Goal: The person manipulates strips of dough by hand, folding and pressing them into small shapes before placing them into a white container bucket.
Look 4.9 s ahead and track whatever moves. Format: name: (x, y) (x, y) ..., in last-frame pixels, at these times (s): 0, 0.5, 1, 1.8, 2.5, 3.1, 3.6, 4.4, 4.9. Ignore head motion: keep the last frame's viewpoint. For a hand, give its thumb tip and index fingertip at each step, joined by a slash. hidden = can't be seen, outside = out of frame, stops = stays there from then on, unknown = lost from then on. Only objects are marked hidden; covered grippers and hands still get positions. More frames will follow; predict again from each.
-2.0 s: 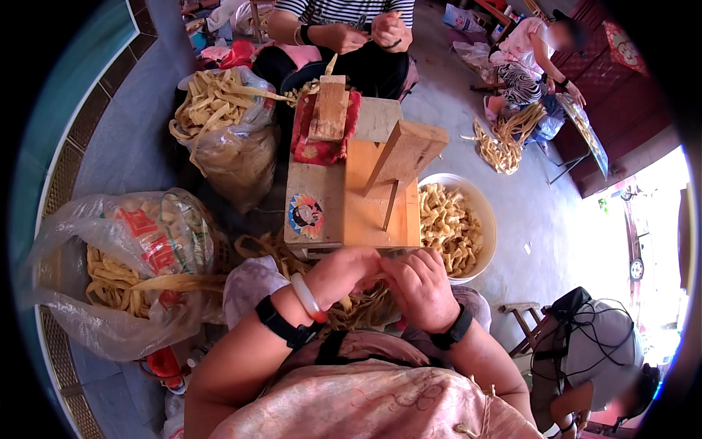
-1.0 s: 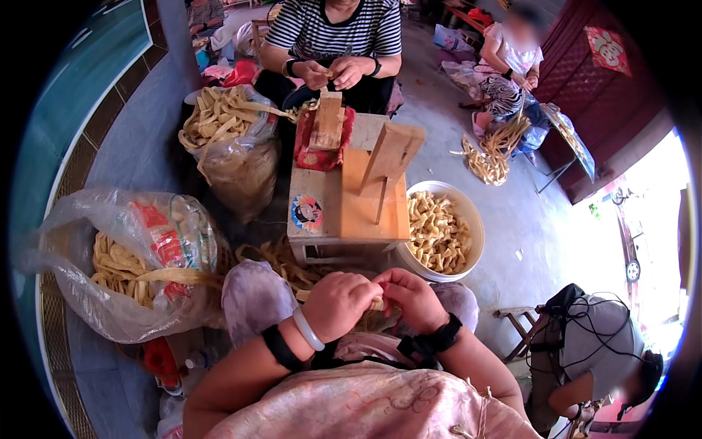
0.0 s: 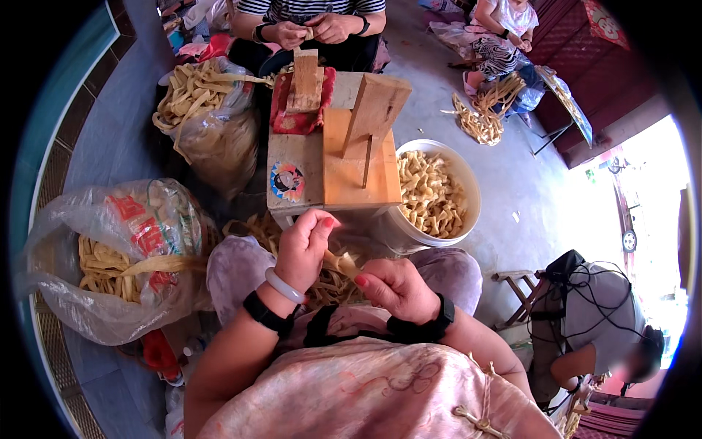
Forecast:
short pale yellow dough strip: (343, 266) (345, 260) (313, 236) (345, 263) (374, 280) (360, 253) (349, 263) (369, 229) (357, 190)
left hand: (331, 221)/(332, 228) (345, 223)/(349, 218) (360, 247)/(373, 228) (328, 241)/(340, 247) (362, 277)/(370, 259) (353, 257)/(355, 248) (334, 233)/(341, 235) (354, 224)/(354, 224) (343, 178)/(335, 177)
right hand: (364, 278)/(367, 291) (365, 273)/(370, 265) (372, 263)/(369, 253) (368, 297)/(347, 284) (373, 254)/(368, 258) (361, 269)/(365, 258) (384, 254)/(376, 267) (391, 234)/(393, 230) (382, 189)/(379, 186)

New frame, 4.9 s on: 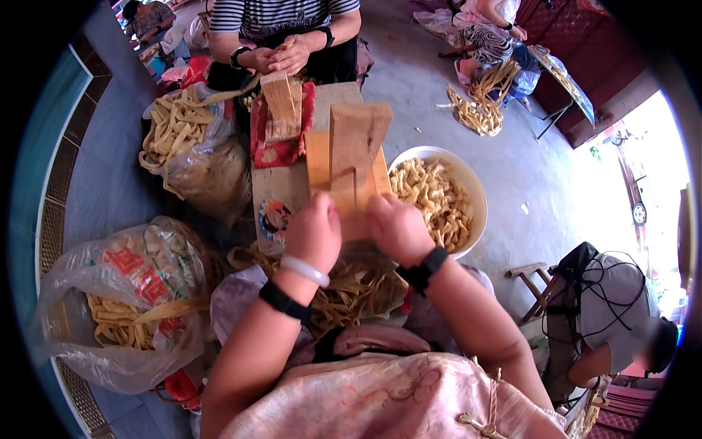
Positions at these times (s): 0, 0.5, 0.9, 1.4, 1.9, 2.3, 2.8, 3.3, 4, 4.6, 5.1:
short pale yellow dough strip: (351, 219) (340, 271) (349, 274) (370, 295) (365, 324) (437, 219) hidden hidden hidden hidden hidden
small knotted dough piece: hidden hidden hidden hidden hidden hidden (431, 196) (413, 236) (364, 329) (367, 363) hidden
left hand: (336, 208)/(327, 207) (314, 241)/(348, 245) (347, 288)/(354, 263) (355, 299)/(366, 280) (368, 338)/(386, 304) (321, 293)/(324, 276) (332, 300)/(337, 289) (373, 320)/(376, 304) (357, 338)/(363, 329) (362, 366)/(366, 365) (231, 331)/(227, 319)
right hand: (378, 216)/(375, 214) (391, 262)/(383, 250) (391, 278)/(388, 265) (444, 235)/(453, 218) (370, 340)/(372, 335) (432, 222)/(444, 214) (431, 195)/(430, 191) (378, 322)/(380, 313) (382, 321)/(379, 332) (378, 373)/(379, 366) (375, 280)/(371, 272)

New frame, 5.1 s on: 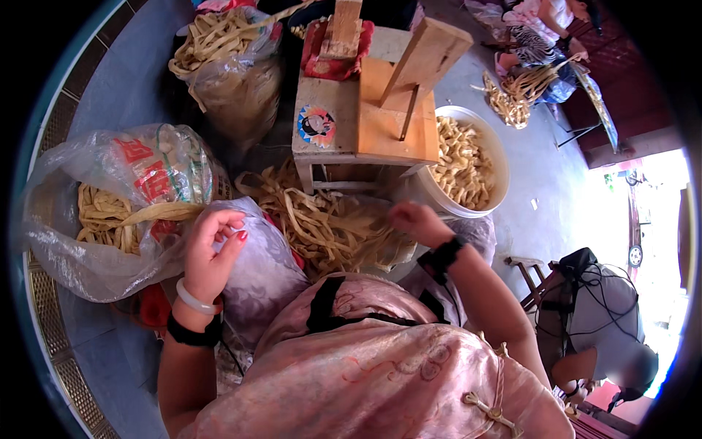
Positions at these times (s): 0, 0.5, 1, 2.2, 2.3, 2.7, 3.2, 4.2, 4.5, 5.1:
long pale yellow dough strip: hidden hidden (351, 224) (403, 258) (405, 259) (422, 243) (413, 234) (395, 215) (389, 193) (400, 211)
left hand: (239, 235)/(239, 219) (232, 247)/(231, 231) (261, 223)/(262, 209) (418, 261)/(428, 232) (405, 253)/(414, 229) (422, 243)/(435, 210) (396, 261)/(405, 248) (373, 224)/(369, 229) (374, 205)/(390, 182) (398, 215)/(410, 198)
right hand: (395, 221)/(392, 214) (372, 244)/(368, 240) (370, 226)/(368, 222) (415, 280)/(403, 273) (421, 280)/(409, 273) (446, 261)/(441, 249) (404, 262)/(402, 253) (423, 225)/(425, 212) (395, 252)/(391, 237) (420, 192)/(416, 196)

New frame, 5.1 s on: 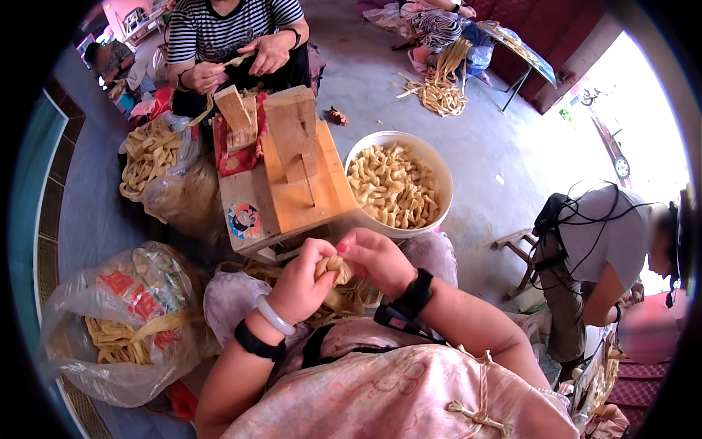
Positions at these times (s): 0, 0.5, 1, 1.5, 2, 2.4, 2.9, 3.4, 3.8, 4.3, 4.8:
long pale yellow dough strip: (333, 269) (337, 257) (324, 277) (324, 259) (323, 256) (317, 267) (314, 278) (315, 253) (303, 195) (324, 287) (335, 265)
left hand: (335, 272)/(336, 254) (331, 266)/(334, 253) (329, 262)/(323, 252) (315, 252)/(318, 250) (322, 259)/(329, 249) (296, 231)/(301, 233) (293, 239)/(297, 238) (304, 255)/(303, 252) (289, 201)/(284, 208) (331, 281)/(334, 278) (326, 292)/(335, 275)
right hand: (343, 246)/(343, 250) (345, 262)/(337, 249) (332, 266)/(329, 250) (332, 255)/(334, 245) (334, 259)/(347, 256) (339, 280)/(356, 289) (333, 286)/(332, 263) (349, 247)/(347, 240) (342, 184)/(340, 178) (346, 286)/(335, 274) (342, 299)/(337, 293)

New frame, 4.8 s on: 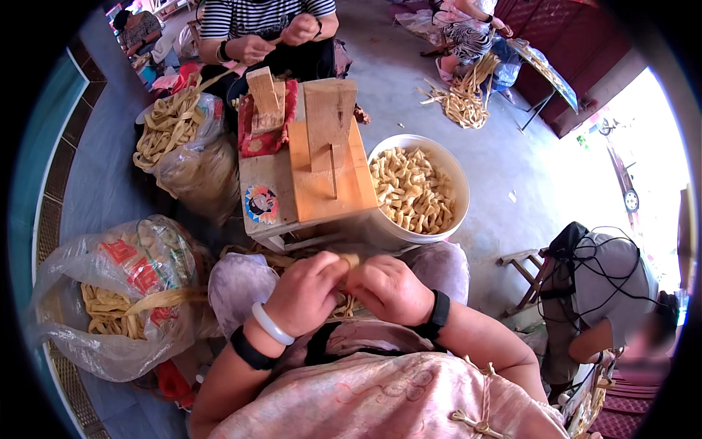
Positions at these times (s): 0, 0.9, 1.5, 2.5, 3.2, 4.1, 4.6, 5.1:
long pale yellow dough strip: (348, 262) (341, 298) (339, 260) (332, 255) (329, 224) (337, 257) (355, 275) (352, 265)
left hand: (335, 288)/(347, 272) (344, 269)/(342, 250) (337, 269)/(340, 258) (324, 260)/(320, 254) (319, 230)/(311, 227) (328, 271)/(337, 259) (350, 282)/(359, 266) (344, 275)/(348, 264)
right hand: (351, 298)/(348, 291) (358, 270)/(349, 253) (350, 271)/(351, 270) (367, 257)/(371, 251) (390, 186)/(392, 168) (358, 314)/(349, 306) (363, 254)/(358, 255) (364, 260)/(358, 247)

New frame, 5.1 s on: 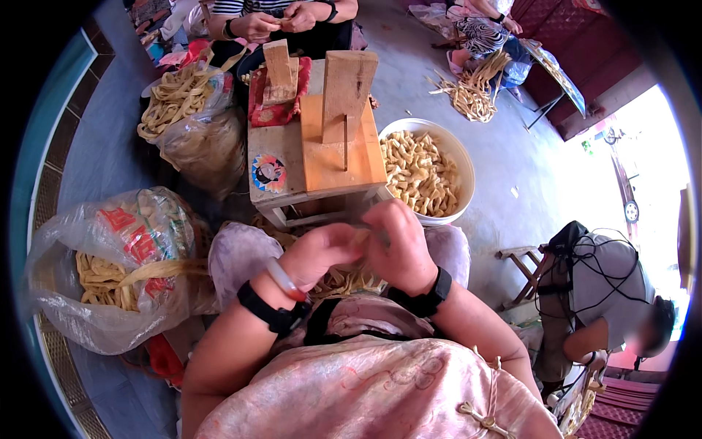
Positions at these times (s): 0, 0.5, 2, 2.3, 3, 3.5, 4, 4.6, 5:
long pale yellow dough strip: (360, 237) (362, 236) (331, 172) (351, 241) (360, 234) (362, 264) (350, 253) (348, 231) (337, 252)
left hand: (352, 247)/(356, 237) (350, 239)/(357, 229) (322, 168)/(313, 172) (345, 238)/(344, 235) (342, 243)/(361, 226) (359, 272)/(362, 255) (340, 251)/(346, 237) (346, 239)/(349, 226) (327, 217)/(333, 216)
right hand: (372, 234)/(368, 219) (367, 245)/(368, 249) (381, 161)/(380, 158) (370, 237)/(363, 216) (365, 290)/(357, 276) (363, 247)/(366, 242) (361, 257)/(350, 232) (363, 243)/(359, 229) (348, 263)/(359, 266)

